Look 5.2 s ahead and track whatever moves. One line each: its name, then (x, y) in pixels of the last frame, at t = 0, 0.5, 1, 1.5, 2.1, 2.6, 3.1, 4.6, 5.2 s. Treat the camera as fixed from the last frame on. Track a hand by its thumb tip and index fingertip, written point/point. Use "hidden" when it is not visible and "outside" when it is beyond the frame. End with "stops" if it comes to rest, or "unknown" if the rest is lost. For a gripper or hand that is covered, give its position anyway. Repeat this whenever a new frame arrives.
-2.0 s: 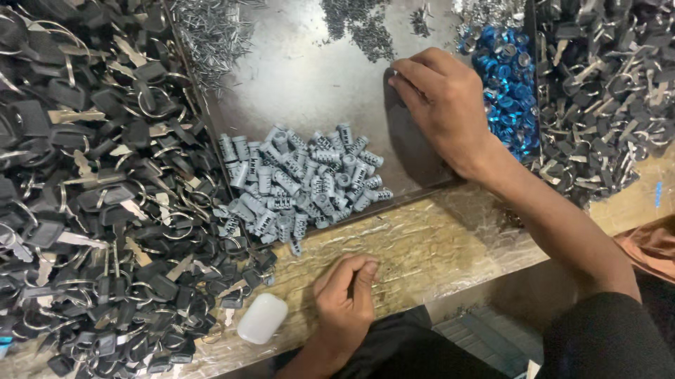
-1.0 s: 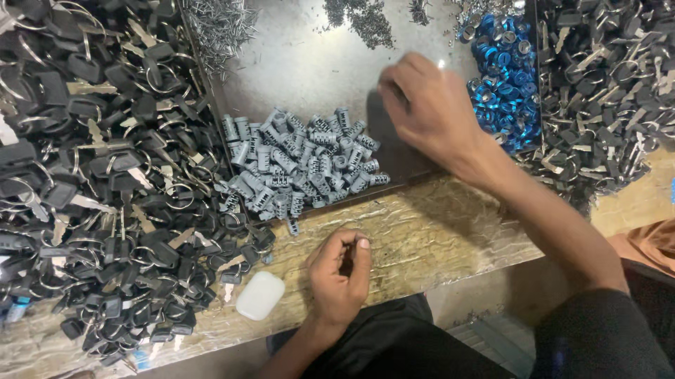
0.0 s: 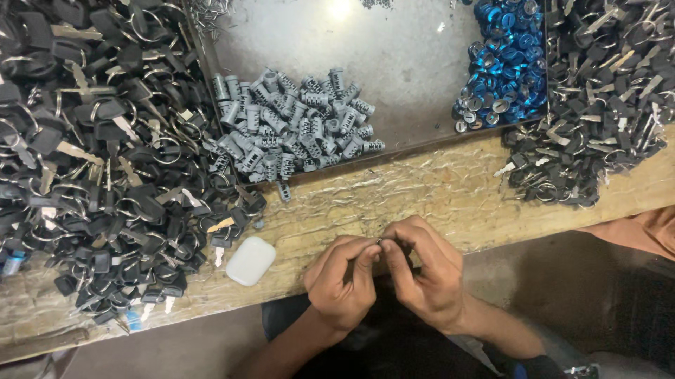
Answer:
left hand: (375, 242)/(371, 241) (373, 230)/(374, 232) (385, 239)/(382, 240) (373, 224)/(372, 225) (366, 237)/(373, 239) (371, 255)/(378, 253) (366, 260)/(374, 257) (320, 245)/(324, 249) (328, 240)/(336, 249)
right hand: (388, 241)/(389, 237) (466, 12)/outside (468, 53)/(462, 39) (467, 40)/(453, 37) (409, 236)/(418, 223) (388, 257)/(401, 253) (384, 265)/(395, 263) (316, 173)/(319, 155) (412, 104)/(407, 87)

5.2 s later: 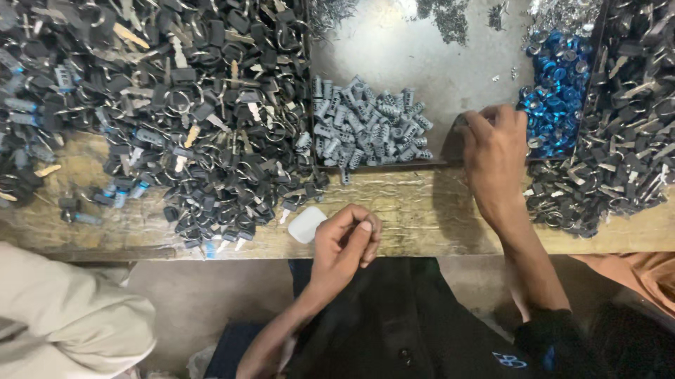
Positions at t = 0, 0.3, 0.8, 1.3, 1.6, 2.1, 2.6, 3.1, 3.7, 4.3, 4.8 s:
gray slotted lock cylinder: hidden (433, 209) (453, 216) (446, 237) (437, 241) (413, 246) (406, 230) (415, 231) (423, 254) (409, 271) (393, 290)
blue metal lock cap: hidden hidden hidden hidden hidden hidden hidden hidden (437, 246) (438, 266) (404, 278)
left hand: (369, 223)/(374, 231) (416, 208)/(423, 218) (447, 215)/(444, 224) (437, 234)/(434, 238) (429, 236)/(421, 236) (411, 237)/(411, 233) (404, 227)/(404, 224) (410, 229)/(411, 224) (420, 254)/(417, 246) (402, 265)/(407, 262) (393, 274)/(397, 257)
right hand: (464, 123)/(464, 108) (443, 215)/(441, 191) (460, 223)/(464, 206) (443, 239)/(458, 230) (438, 245)/(447, 234) (443, 247)/(450, 230) unknown

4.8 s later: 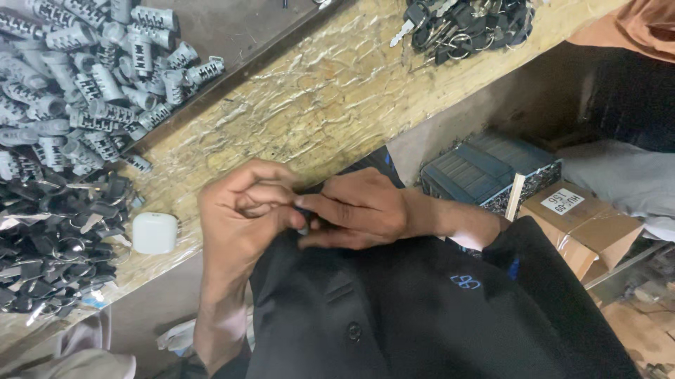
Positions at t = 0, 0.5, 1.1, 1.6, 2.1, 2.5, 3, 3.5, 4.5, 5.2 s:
gray slotted lock cylinder: (303, 225) (279, 176) (286, 178) hidden hidden hidden hidden hidden hidden hidden
blue metal lock cap: (302, 212) (286, 170) (298, 176) (283, 182) hidden hidden hidden hidden hidden hidden
black-headed keys on a ring: hidden hidden (346, 153) (295, 180) (324, 157) hidden hidden hidden hidden hidden
left hand: (295, 207)/(289, 186) (289, 169)/(286, 159) (294, 183)/(300, 166) (293, 187)/(288, 169) (315, 161)/(311, 164) (248, 142)/(267, 151) (279, 122)/(283, 116) (266, 139)/(270, 130) (263, 149)/(256, 144) (265, 154)/(255, 153)
right hand: (314, 240)/(308, 199) (403, 64)/(402, 59) (359, 140)/(358, 110) (307, 180)/(310, 173) (329, 148)/(332, 139) outside outside outside (285, 147)/(281, 135) (285, 152)/(282, 141)

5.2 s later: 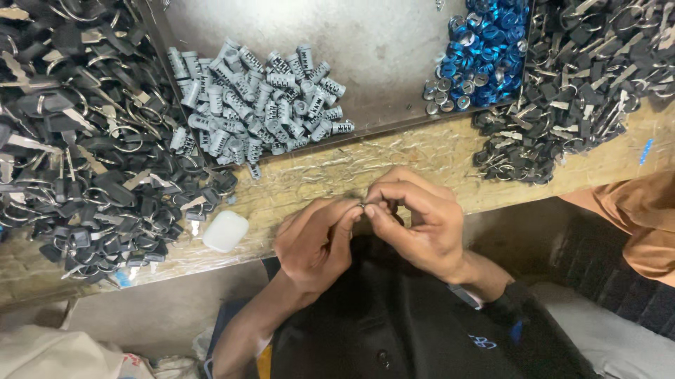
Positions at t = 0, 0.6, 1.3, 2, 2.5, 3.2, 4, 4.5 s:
gray slotted lock cylinder: hidden hidden hidden hidden hidden hidden (387, 188) (384, 218)
left hand: (353, 203)/(351, 200) (346, 203)/(349, 200) (348, 195)/(351, 199) (353, 194)/(361, 199) (356, 204)/(364, 204) (358, 206)/(361, 204) (365, 200)/(376, 209) (366, 216)/(370, 220)
right hand: (368, 207)/(371, 199) (360, 209)/(370, 191) (435, 7)/outside (374, 189)/(381, 179) (370, 204)/(381, 201) (381, 194)/(374, 181) (388, 190)/(388, 167) (388, 222)/(388, 204)

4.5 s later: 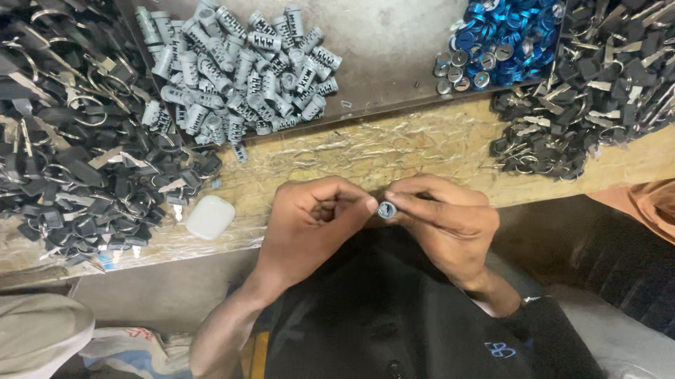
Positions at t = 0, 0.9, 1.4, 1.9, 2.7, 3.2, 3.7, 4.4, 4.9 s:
gray slotted lock cylinder: (387, 210) (379, 209) (372, 206) (351, 186) (344, 178) (349, 185) (372, 244) (374, 208) (352, 194)
blue metal lock cap: hidden hidden hidden hidden (399, 50) (390, 134) (381, 219) (372, 204) (355, 193)
left hand: (368, 207)/(372, 212) (368, 206)/(360, 207) (370, 208)/(361, 196) (349, 188)/(351, 184) (353, 187)/(354, 182) (351, 176)/(351, 171) (373, 220)/(370, 214) (374, 204)/(377, 195) (353, 193)/(356, 186)
right hand: (391, 215)/(392, 194) (389, 216)/(380, 195) (380, 220)/(378, 194) (454, 100)/(461, 75) (418, 64)/(420, 44) (410, 68)/(418, 64) (380, 218)/(387, 216) (415, 206)/(422, 195) (495, 154)/(505, 146)

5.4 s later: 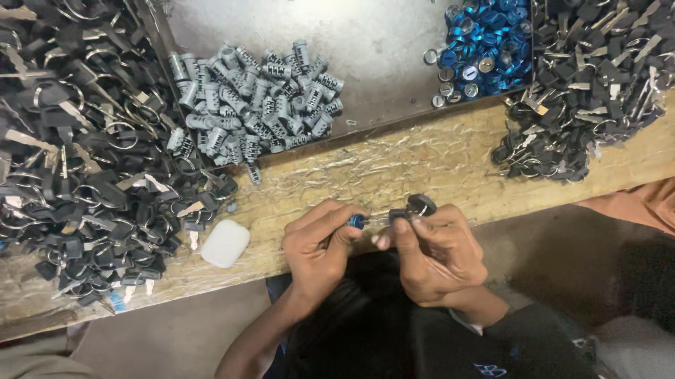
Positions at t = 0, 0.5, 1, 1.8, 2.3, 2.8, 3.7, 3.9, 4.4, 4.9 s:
gray slotted lock cylinder: (364, 202) (366, 194) (368, 185) (359, 182) (359, 182) (359, 182) (359, 182) (359, 182) (359, 182) hidden
blue metal lock cap: (356, 221) (365, 202) (379, 191) (371, 186) stops
black-headed keys on a ring: (412, 210) (376, 191) (389, 194) stops
left hand: (362, 225)/(361, 214) (363, 209)/(366, 197) (377, 210)/(372, 190) (353, 195)/(359, 200) (364, 206)/(368, 210) (371, 214)/(375, 218) (368, 210)/(370, 216) (366, 208)/(365, 209) (378, 216)/(375, 214) (368, 203)/(376, 206)
right hand: (398, 222)/(411, 221) (386, 211)/(392, 205) outside/(453, 3) (396, 103)/(382, 91) (399, 7)/outside (399, 225)/(396, 218) (429, 94)/(423, 78) outside (445, 13)/(439, 2) (389, 182)/(395, 168)

